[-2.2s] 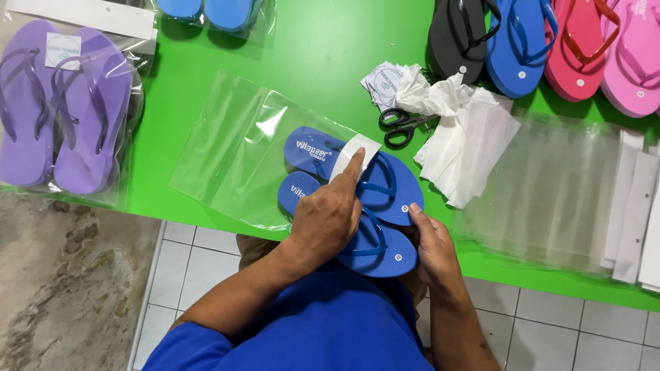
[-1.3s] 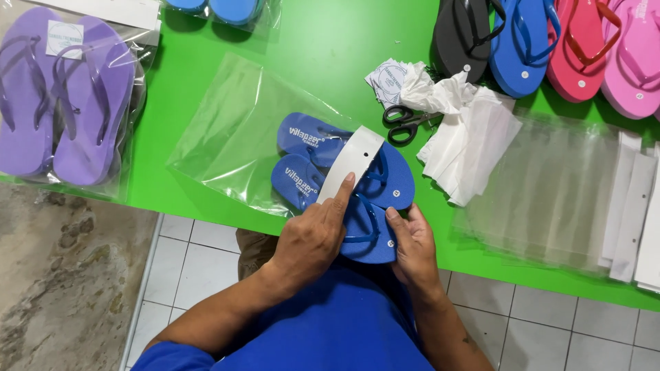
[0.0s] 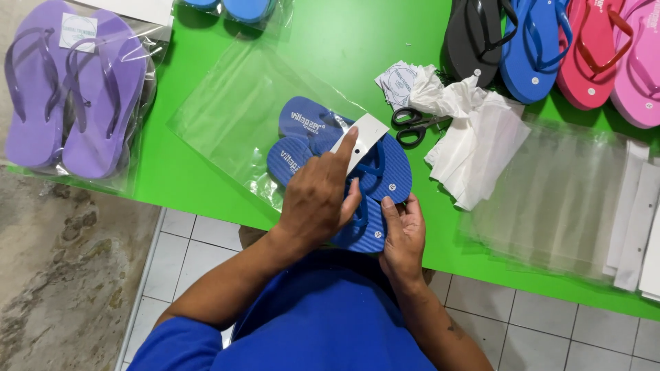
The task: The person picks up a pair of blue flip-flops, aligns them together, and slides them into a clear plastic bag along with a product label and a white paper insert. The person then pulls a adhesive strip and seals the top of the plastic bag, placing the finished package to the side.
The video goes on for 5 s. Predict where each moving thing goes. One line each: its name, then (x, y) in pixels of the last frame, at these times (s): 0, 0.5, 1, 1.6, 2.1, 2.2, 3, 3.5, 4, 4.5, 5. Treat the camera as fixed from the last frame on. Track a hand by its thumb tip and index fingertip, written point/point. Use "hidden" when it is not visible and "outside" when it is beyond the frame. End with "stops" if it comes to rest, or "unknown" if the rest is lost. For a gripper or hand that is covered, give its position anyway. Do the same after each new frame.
pair of blue flip-flops: (340, 173) (353, 174) (352, 167) (341, 160) (342, 148) (338, 145) (333, 135) (312, 137) (308, 143) (292, 156) (285, 155)
clear plastic bag with white header: (276, 129) (297, 129) (300, 123) (289, 116) (298, 116) (301, 120) (307, 129) (308, 153) (303, 156) (297, 162) (293, 163)
left hand: (351, 177)/(356, 130) (376, 168)/(410, 130) (360, 198)/(366, 151) (310, 205)/(330, 165) (315, 207)/(321, 162) (323, 208)/(330, 166) (353, 191)/(375, 150) (386, 206)/(410, 167) (378, 198)/(406, 160) (381, 205)/(406, 170) (386, 208)/(388, 167)
right hand: (388, 197)/(391, 187) (411, 194)/(398, 191) (406, 197)/(393, 189) (376, 207)/(389, 179) (387, 195)/(391, 176) (381, 196)/(383, 178) (365, 198)/(371, 176) (368, 197)/(365, 193) (379, 201)/(382, 188) (362, 198)/(372, 170) (363, 202)/(366, 161)

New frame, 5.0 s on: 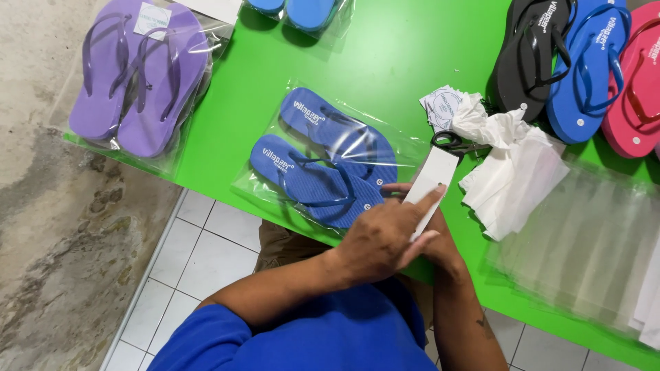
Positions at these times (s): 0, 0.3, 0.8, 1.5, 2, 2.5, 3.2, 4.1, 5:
pair of blue flip-flops: (326, 161) (335, 164) (340, 164) (342, 159) (345, 161) (338, 157) (334, 157) (342, 166) (337, 166)
clear plastic bag with white header: (342, 169) (352, 175) (355, 169) (356, 164) (357, 165) (354, 164) (351, 165) (357, 179) (354, 174)
left hand: (428, 225)/(438, 186) (331, 156)/(306, 124) (324, 159)/(307, 154) (327, 131)/(318, 95) (329, 133)/(321, 97) (312, 127)/(313, 95) (317, 135)/(313, 98) (261, 166)/(246, 181) (307, 87)/(294, 94)
right hand: (396, 217)/(404, 177) (403, 183)/(405, 184) (404, 168)/(410, 170) (392, 155)/(411, 127) (392, 175)/(398, 171) (369, 200)/(396, 144) (361, 208)/(392, 144) (402, 266)/(417, 276) (409, 242)/(421, 251)

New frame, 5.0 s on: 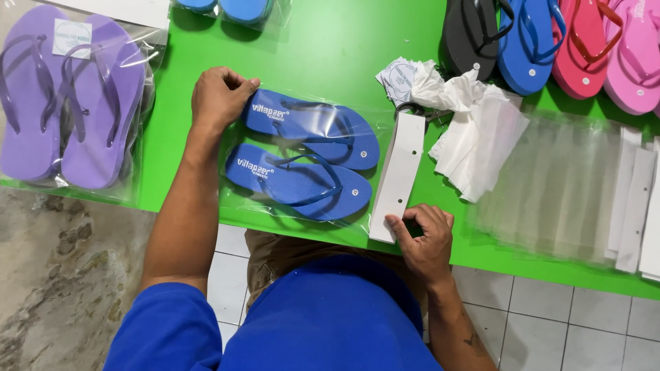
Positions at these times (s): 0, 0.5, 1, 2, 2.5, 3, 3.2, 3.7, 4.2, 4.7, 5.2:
small square product label: hidden hidden hidden (401, 77) (400, 79) (403, 79) (406, 68) (460, 126) (460, 171) (444, 170) (441, 179)
left hand: (256, 81)/(244, 90) (238, 74)/(227, 74) (279, 100)/(261, 79) (401, 86)/(405, 53) (401, 87)/(401, 56) (405, 70)/(398, 64) (405, 51)/(396, 53) (442, 124)/(442, 127) (444, 167)/(439, 157) (433, 161)/(425, 162) (428, 170)/(419, 172)
right hand: (388, 219)/(402, 225) (394, 208)/(402, 219) (409, 202)/(409, 213) (438, 207)/(420, 213) (439, 208)/(421, 214) (438, 209)/(420, 214) (438, 209)/(420, 214) (449, 197)/(432, 203) (472, 171)/(465, 173) (469, 176)/(452, 178) (458, 173)/(453, 181)

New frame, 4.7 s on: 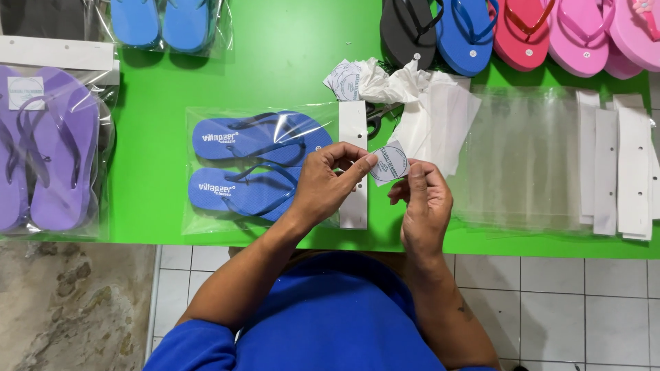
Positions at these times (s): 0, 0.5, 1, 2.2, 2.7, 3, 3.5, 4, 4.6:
pair of blue flip-flops: (262, 167) (262, 167) (262, 167) (262, 167) (262, 167) (262, 167) (265, 181) (266, 189) (263, 200)
clear plastic bag with white header: (275, 168) (275, 168) (275, 168) (278, 167) (276, 170) (278, 170) (282, 180) (283, 186) (274, 186)
small square product label: (388, 164) (384, 174) (386, 175) (302, 167) (301, 167) (301, 167) (305, 171) (310, 175) (280, 159)
left hand: (376, 157)/(371, 158) (372, 166)/(367, 169) (377, 201)/(345, 216) (361, 218)/(349, 231) (333, 204)/(306, 166) (332, 209)/(293, 152) (289, 190)/(247, 150) (330, 113)/(321, 97) (266, 99)/(260, 101)
right hand: (416, 166)/(403, 171) (402, 165)/(401, 173) (401, 177)/(402, 186) (318, 165)/(326, 170) (370, 145)/(360, 171) (349, 163)/(363, 175) (352, 158)/(360, 175) (354, 158)/(360, 173) (354, 157)/(359, 145)

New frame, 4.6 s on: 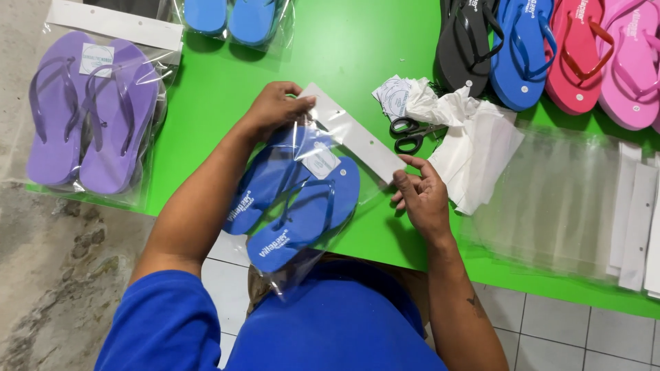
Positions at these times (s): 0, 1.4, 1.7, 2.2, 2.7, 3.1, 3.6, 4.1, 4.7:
pair of blue flip-flops: (294, 197) (308, 192) (306, 190) (306, 190) (309, 190) (305, 187) (305, 187) (305, 186) (239, 152)
clear plastic bag with white header: (305, 185) (312, 180) (309, 177) (304, 176) (307, 177) (307, 174) (306, 174) (300, 172) (235, 139)
small square product label: (320, 160) (309, 151) (308, 148) (302, 144) (308, 148) (302, 142) (302, 142) (301, 140) (242, 107)
left hand: (316, 101)/(308, 102) (278, 113)/(275, 112) (272, 110)/(266, 107) (336, 81)/(325, 78) (384, 80)/(356, 89) (329, 54)/(294, 81) (266, 63)/(246, 95) (260, 177)/(237, 161) (231, 188)/(194, 168)
right hand: (395, 170)/(399, 159) (354, 119)/(358, 129) (373, 113)/(361, 123) (385, 202)/(376, 211) (363, 251)/(365, 266) (365, 245)/(363, 258) (359, 248)/(364, 265) (355, 210)/(357, 211) (277, 189)/(282, 188)

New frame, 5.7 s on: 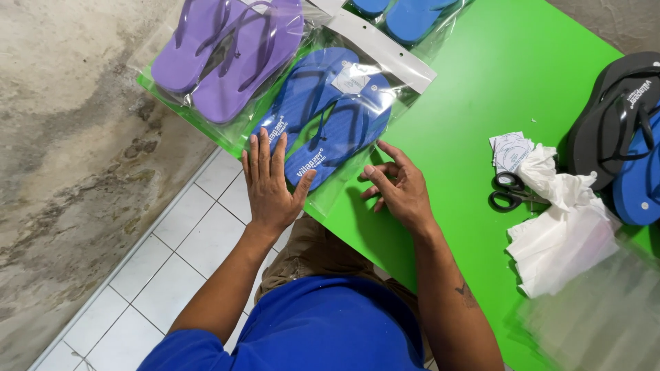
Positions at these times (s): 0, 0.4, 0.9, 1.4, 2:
right hand: (367, 167)/(379, 143) (367, 169)/(377, 142) (366, 169)/(377, 143) (378, 166)/(386, 146) (384, 169)/(386, 153)

